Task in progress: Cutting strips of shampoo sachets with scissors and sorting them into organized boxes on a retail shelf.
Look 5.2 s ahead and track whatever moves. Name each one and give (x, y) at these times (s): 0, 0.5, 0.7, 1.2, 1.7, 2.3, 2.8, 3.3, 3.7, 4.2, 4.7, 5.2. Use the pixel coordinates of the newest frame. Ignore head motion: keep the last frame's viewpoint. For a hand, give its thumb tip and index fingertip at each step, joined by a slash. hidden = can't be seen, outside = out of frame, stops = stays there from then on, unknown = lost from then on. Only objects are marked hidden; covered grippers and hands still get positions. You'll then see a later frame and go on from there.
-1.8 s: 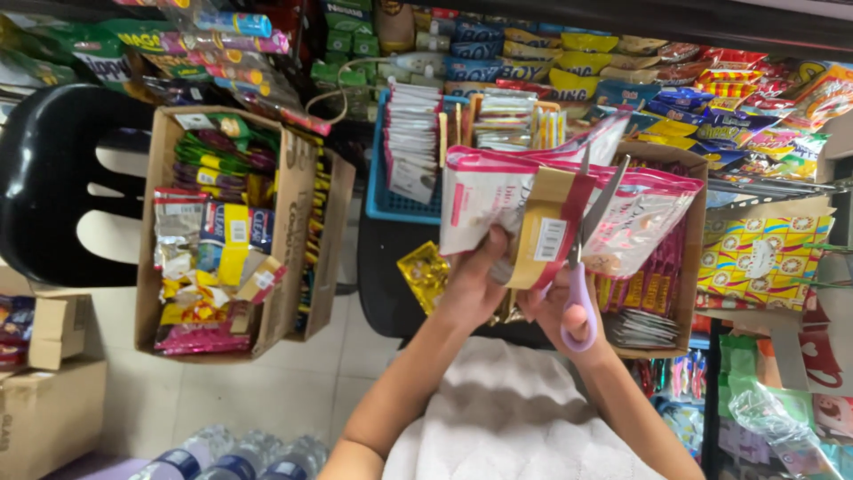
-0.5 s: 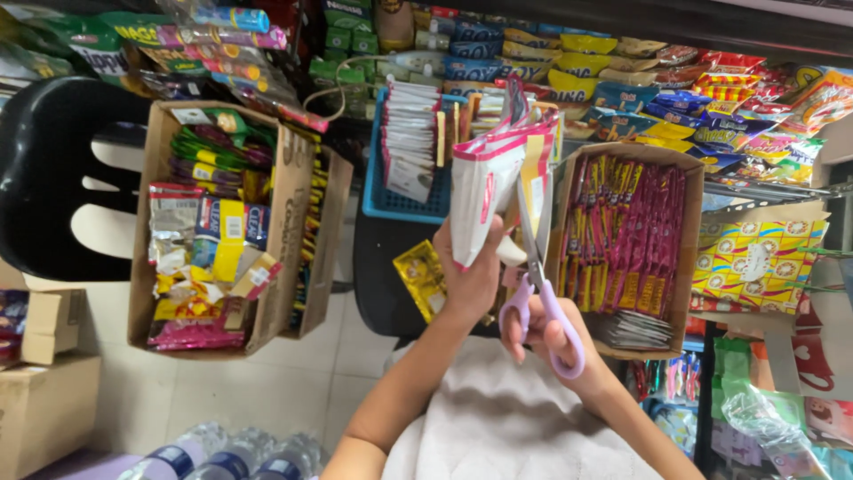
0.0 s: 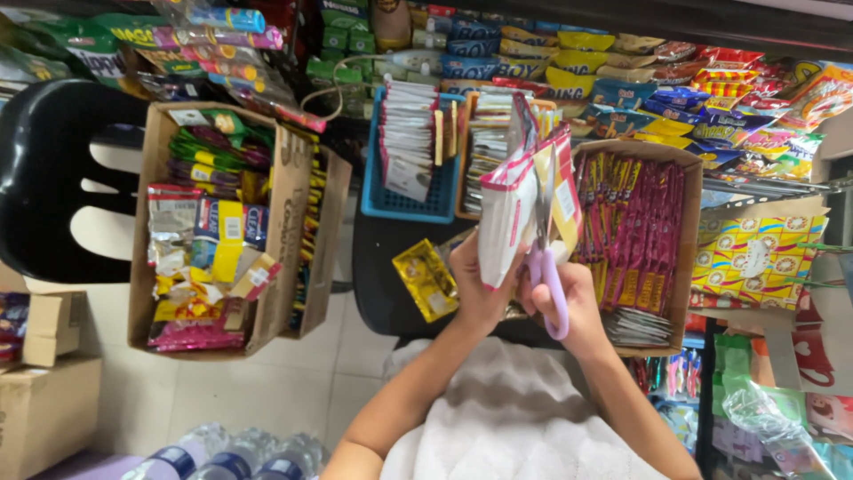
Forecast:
lilac-handled scissors: (542, 247) (548, 238) (570, 233) (673, 225) (649, 196) (499, 201) (306, 182) (277, 178) (295, 179) (436, 211) (605, 223) (753, 202)
white and pink Dove sachet strip: (512, 207) (512, 199) (517, 204) (492, 200) (509, 225) (405, 243) (248, 256) (239, 250) (258, 244) (346, 214) (478, 245) (566, 252)
gold and red paper band: (560, 200) (542, 240) (536, 254) (549, 227) (511, 282) (298, 270) (247, 285) (209, 285) (186, 301) (155, 321) stops
left hand: (526, 245)/(518, 232) (513, 240)/(494, 201) (505, 236)/(499, 220) (453, 205)/(455, 181) (444, 228)/(480, 205) (258, 292)/(246, 277) (230, 293)/(222, 279) (221, 290)/(208, 275) (209, 291)/(182, 276) (299, 239)/(322, 226) (405, 235)/(407, 237) (446, 255)/(443, 250)
right hand: (545, 296)/(529, 300) (531, 283)/(535, 296) (563, 275)/(549, 288) (611, 252)/(603, 245) (587, 242)/(587, 218) (452, 238)/(463, 219) (277, 237)/(286, 219) (262, 231)/(269, 216) (278, 228)/(285, 213) (388, 246)/(406, 229) (544, 257)/(567, 243) (693, 217)/(702, 209)

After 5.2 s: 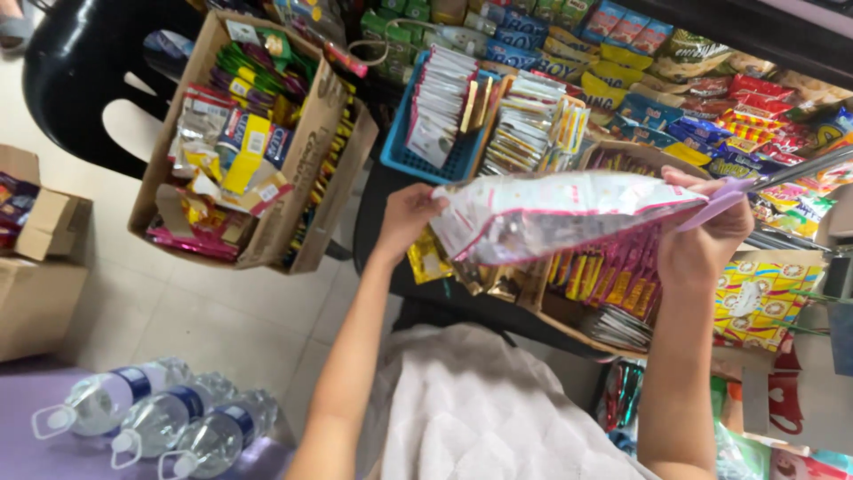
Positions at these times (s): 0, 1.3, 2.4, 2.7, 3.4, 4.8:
lilac-handled scissors: (749, 187) (604, 136) (567, 213) stops
white and pink Dove sachet strip: (560, 216) (485, 167) (484, 93) (487, 105) (494, 108) (506, 123)
left hand: (445, 203)/(443, 200) (448, 183)/(480, 103) (497, 99)/(525, 46) (497, 107)/(530, 62) (504, 115)/(542, 70) (520, 126)/(565, 49)
right hand: (689, 195)/(699, 190) (567, 168)/(576, 160) (607, 273)/(573, 270) (603, 259)/(583, 262) (595, 264)/(597, 264) (581, 255)/(581, 263)

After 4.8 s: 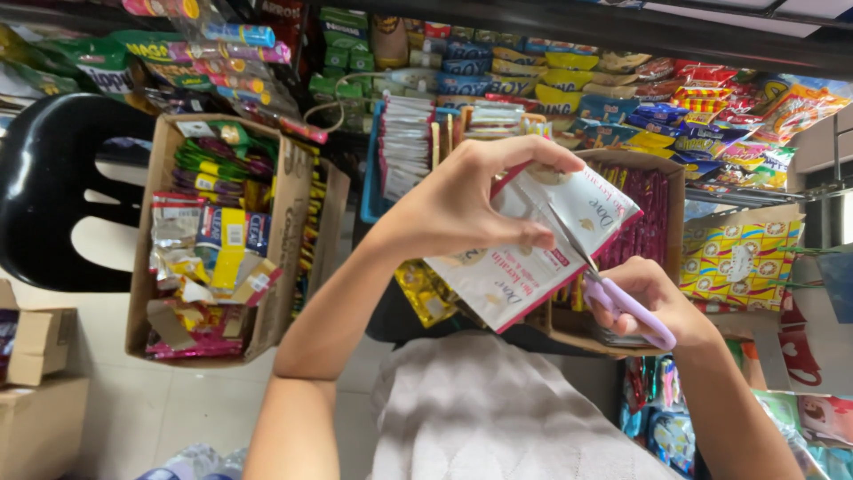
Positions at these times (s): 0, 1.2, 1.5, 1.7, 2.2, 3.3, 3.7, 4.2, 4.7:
lilac-handled scissors: (594, 276) (594, 286) (593, 287) (592, 286) (595, 285) (596, 264) (611, 212) (386, 190) (362, 173)
white and pink Dove sachet strip: (536, 243) (538, 261) (537, 266) (537, 267) (542, 268) (554, 270) (479, 220) (464, 277) (461, 303)
single white and pink Dove sachet: hidden hidden hidden hidden hidden hidden (524, 226) (392, 193) (373, 195)
left hand: (550, 243)/(579, 168) (542, 260)/(596, 172) (542, 265)/(597, 181) (543, 265)/(596, 183) (549, 267)/(602, 191) (561, 257)/(568, 204) (476, 232)/(459, 210) (425, 303)/(390, 288) (439, 333)/(410, 285)
right hand: (625, 331)/(618, 323) (607, 332)/(609, 327) (608, 330)/(609, 322) (598, 330)/(610, 324) (601, 317)/(589, 313) (607, 299)/(576, 257) (545, 245)/(556, 230) (416, 185)/(405, 174) (386, 178)/(382, 165)

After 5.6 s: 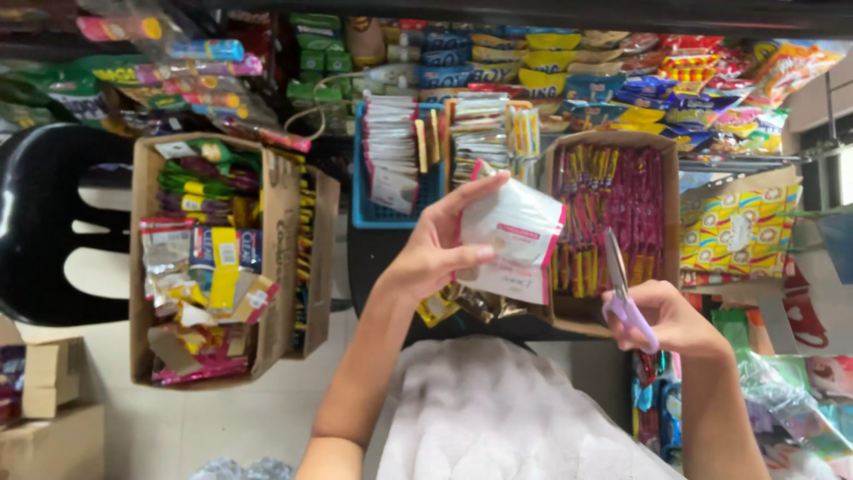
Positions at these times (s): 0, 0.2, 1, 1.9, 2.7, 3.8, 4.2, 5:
lilac-handled scissors: (621, 293) (624, 315) (633, 289) (632, 291) (622, 296) (621, 300) (619, 299) (612, 295)
white and pink Dove sachet strip: (509, 240) (523, 233) (570, 241) (575, 243) (581, 267) (581, 282) (579, 284) (580, 296)
left hand: (493, 260)/(502, 177) (517, 265)/(524, 166) (539, 269)/(593, 151) (543, 268)/(596, 161) (574, 283)/(623, 194) (580, 284)/(619, 220) (578, 287)/(616, 222) (585, 300)/(620, 243)
right hand: (628, 338)/(614, 324) (677, 377)/(630, 348) (682, 361)/(658, 331) (650, 349)/(661, 332) (657, 358)/(646, 339) (640, 355)/(631, 339) (630, 352)/(637, 340) (623, 342)/(595, 296)

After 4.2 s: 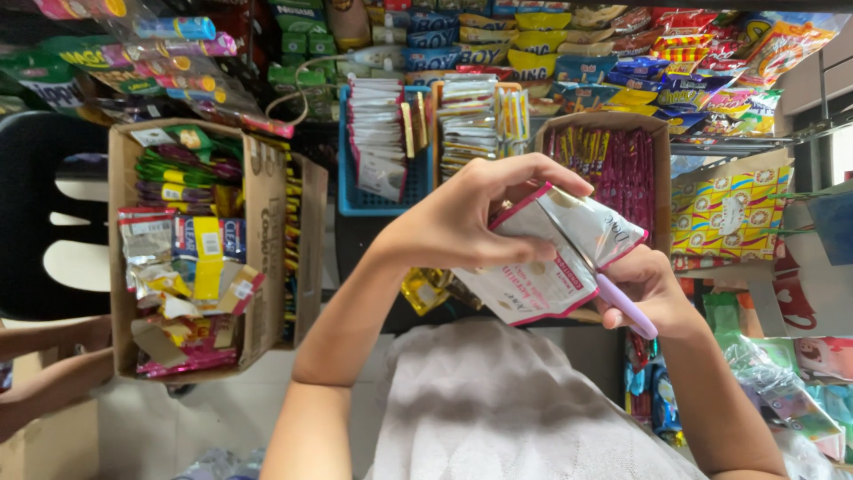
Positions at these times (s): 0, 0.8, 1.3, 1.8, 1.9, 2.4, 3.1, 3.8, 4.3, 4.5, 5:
lilac-handled scissors: (596, 273) (590, 270) (629, 229) (620, 137) (507, 129) (346, 181) (522, 145) (622, 270) (617, 270) stops
white and pink Dove sachet strip: (549, 256) (552, 269) (507, 185) (484, 227) (483, 238) (452, 280) (455, 236) (520, 219) (526, 229) stops
single white and pink Dove sachet: hidden hidden (535, 110) (530, 167) (478, 157) (365, 185) (372, 177) stops
left hand: (548, 259)/(585, 191) (556, 272)/(591, 213) (501, 146)/(488, 117) (453, 235)/(451, 253) (454, 266)/(435, 276) (426, 313)/(424, 273) (442, 243)/(441, 198) (516, 228)/(521, 121) (511, 240)/(549, 120) (511, 241)/(555, 121) (512, 246)/(552, 131)
right hand: (607, 325)/(615, 314) (601, 316)/(574, 272) (571, 306)/(564, 248) (565, 171)/(583, 146) (505, 160)/(508, 136) (374, 171)/(359, 162) (527, 184)/(513, 171) (664, 331)/(641, 315) (651, 328)/(649, 312) (648, 327)/(648, 312) (633, 328)/(648, 314)

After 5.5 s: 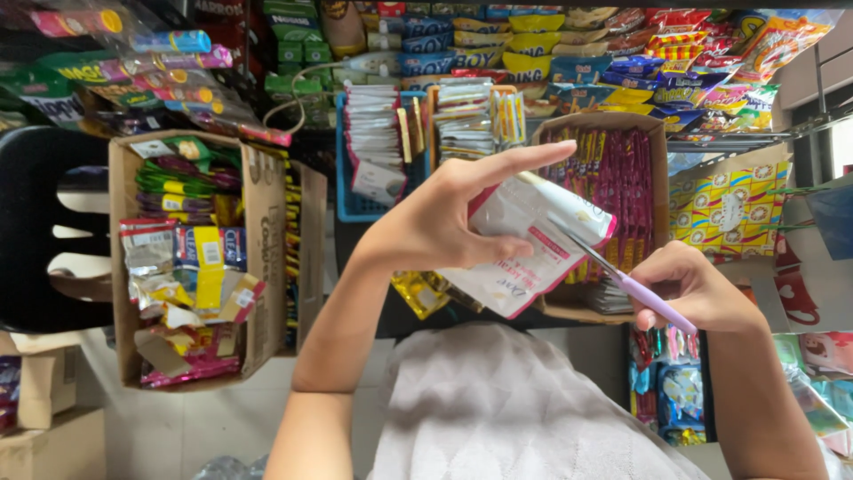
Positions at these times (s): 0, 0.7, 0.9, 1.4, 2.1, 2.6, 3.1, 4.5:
lilac-handled scissors: (621, 276) (610, 279) (609, 278) (605, 282) (606, 284) (599, 279) (612, 237) (336, 145)
white and pink Dove sachet strip: (533, 244) (539, 257) (539, 258) (540, 274) (546, 280) (553, 281) (534, 229) (419, 247)
single white and pink Dove sachet: hidden hidden hidden hidden hidden hidden (552, 179) (342, 180)
left hand: (525, 255)/(562, 148) (533, 273)/(580, 170) (540, 265)/(581, 170) (540, 270)/(577, 225) (550, 277)/(585, 237) (554, 279)/(591, 240) (532, 206)/(535, 172) (353, 252)/(345, 242)
right hand: (637, 327)/(653, 315) (624, 328)/(645, 313) (629, 331)/(647, 316) (635, 335)/(624, 316) (628, 334)/(626, 316) (615, 330)/(619, 312) (597, 298)/(575, 269) (349, 164)/(351, 154)

